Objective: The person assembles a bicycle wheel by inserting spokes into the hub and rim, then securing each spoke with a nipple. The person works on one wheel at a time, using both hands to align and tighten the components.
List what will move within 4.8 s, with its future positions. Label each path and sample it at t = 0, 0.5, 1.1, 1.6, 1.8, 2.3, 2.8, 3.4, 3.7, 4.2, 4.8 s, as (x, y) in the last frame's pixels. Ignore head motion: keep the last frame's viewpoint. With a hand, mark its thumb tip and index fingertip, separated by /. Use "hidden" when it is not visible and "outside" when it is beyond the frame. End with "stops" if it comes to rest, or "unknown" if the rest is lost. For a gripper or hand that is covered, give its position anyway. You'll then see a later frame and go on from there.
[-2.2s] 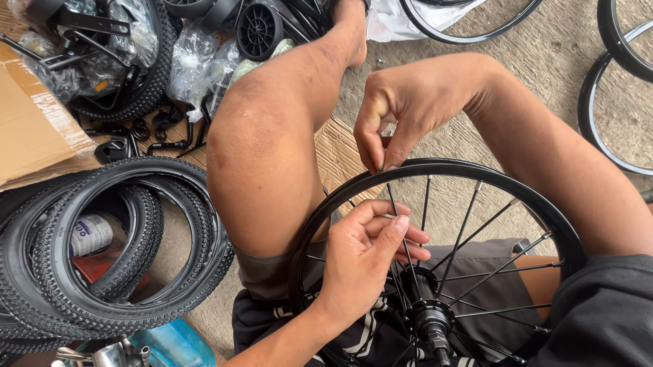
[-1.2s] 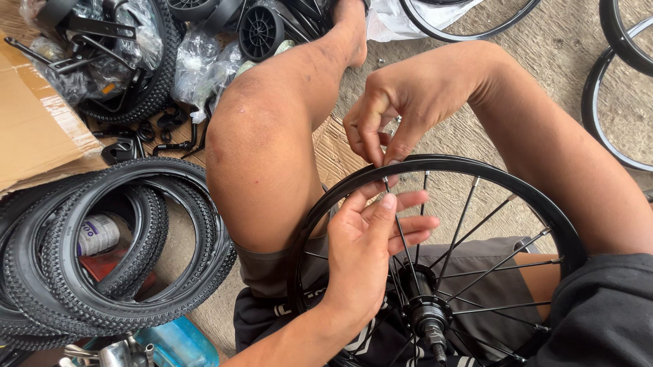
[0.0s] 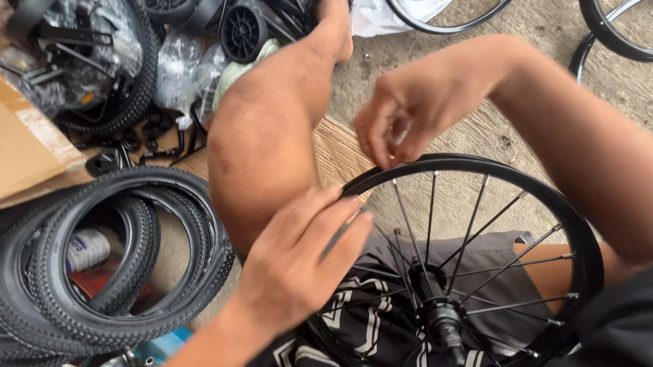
left hand: (358, 239)/(363, 210) (383, 195)/(393, 183) (381, 197)/(384, 186) (382, 181)/(387, 174) (385, 181)/(386, 178) (381, 187)/(385, 182) (381, 187)/(383, 182) (383, 185)/(386, 181) (378, 182)/(383, 176) (388, 189)/(380, 184) (383, 202)/(381, 186)
right hand: (405, 172)/(392, 174) (397, 181)/(394, 178) (389, 173)/(373, 176) (383, 170)/(384, 173) (384, 169)/(380, 175) (385, 170)/(368, 173) (384, 171)/(378, 175) (387, 172)/(377, 174) (381, 172)/(379, 173) (384, 171)/(373, 174) (387, 173)/(372, 176)

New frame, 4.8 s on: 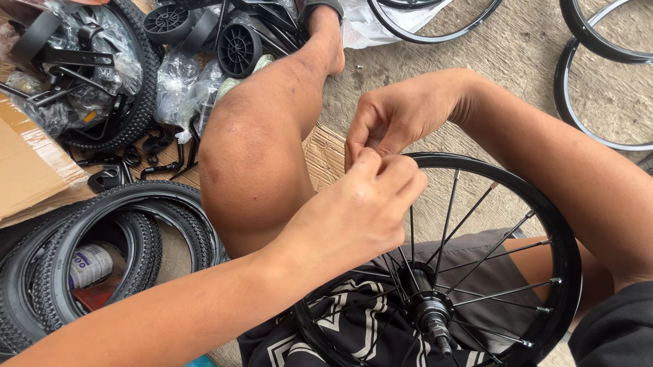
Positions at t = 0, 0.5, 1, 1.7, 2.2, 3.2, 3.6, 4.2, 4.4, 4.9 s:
left hand: (370, 205)/(368, 190) (366, 200)/(360, 194) (371, 203)/(374, 195) (390, 202)/(397, 185) (397, 195)/(396, 173) (380, 198)/(390, 164) (383, 189)/(384, 177) (381, 196)/(394, 161) (384, 199)/(399, 160) (387, 192)/(411, 155)
right hand: (373, 177)/(360, 181) (370, 164)/(356, 167) (411, 257)/(424, 227) (398, 234)/(408, 227) (403, 234)/(411, 203) (400, 239)/(404, 204) (400, 242)/(406, 212) (395, 243)/(402, 211) (396, 241)/(408, 223) (398, 241)/(407, 230)

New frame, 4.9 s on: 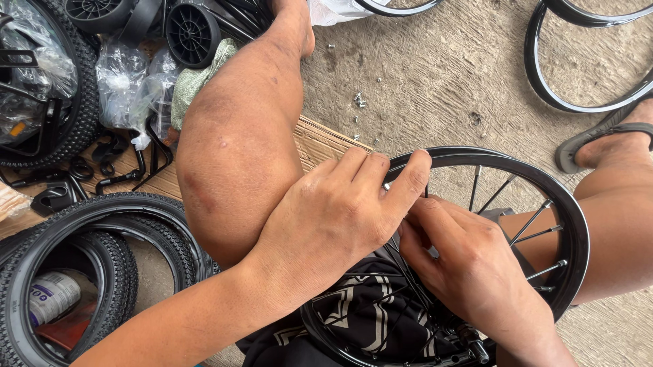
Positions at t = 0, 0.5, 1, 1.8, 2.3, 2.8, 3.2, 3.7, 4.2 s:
left hand: (389, 188)/(415, 148) (383, 191)/(410, 149) (391, 205)/(391, 174) (344, 192)/(380, 169) (358, 171)/(367, 172) (366, 167)/(383, 167) (358, 177)/(365, 174) (370, 174)/(384, 171) (377, 176)/(388, 170)
right hand: (402, 235)/(412, 224) (398, 238)/(408, 221) (398, 245)/(415, 230) (398, 232)/(401, 201) stops

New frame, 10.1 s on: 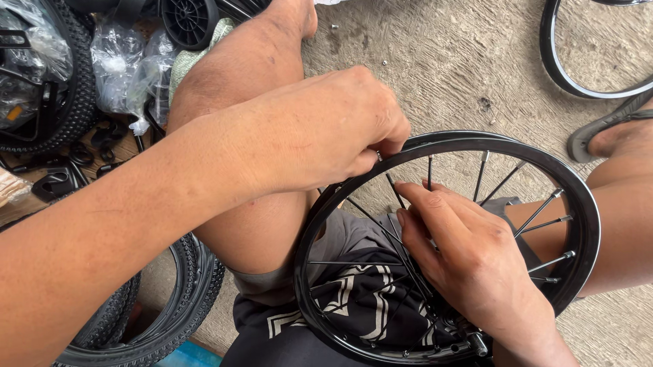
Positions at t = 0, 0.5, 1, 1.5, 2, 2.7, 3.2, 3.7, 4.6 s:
left hand: (367, 157)/(381, 154) (370, 162)/(385, 154) (369, 147)/(395, 144) (395, 168)/(430, 143) (389, 185)/(383, 172) (384, 186)/(377, 178) (378, 184)/(377, 175) (370, 179)/(376, 152) (390, 180)/(392, 166)
right hand: (400, 219)/(400, 186) (398, 219)/(400, 186) (397, 218)/(399, 185) (400, 219)/(403, 193) (400, 233)/(413, 220) (400, 228)/(423, 229) (399, 222)/(410, 212) (396, 224)/(395, 186) (397, 224)/(413, 219)

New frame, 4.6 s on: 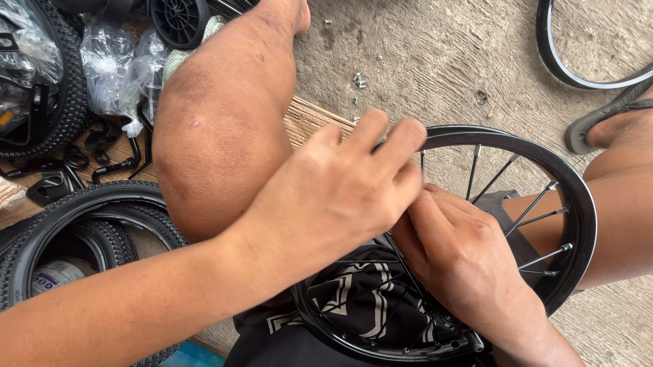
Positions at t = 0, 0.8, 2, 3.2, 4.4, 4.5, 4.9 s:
left hand: (385, 177)/(386, 162) (404, 183)/(410, 143) (384, 194)/(376, 183) (385, 188)/(379, 181) (378, 187)/(368, 180) (390, 180)/(378, 177) (385, 178)/(367, 181)
right hand: (393, 221)/(409, 215) (409, 234)/(414, 224) (401, 228)/(415, 225) stops

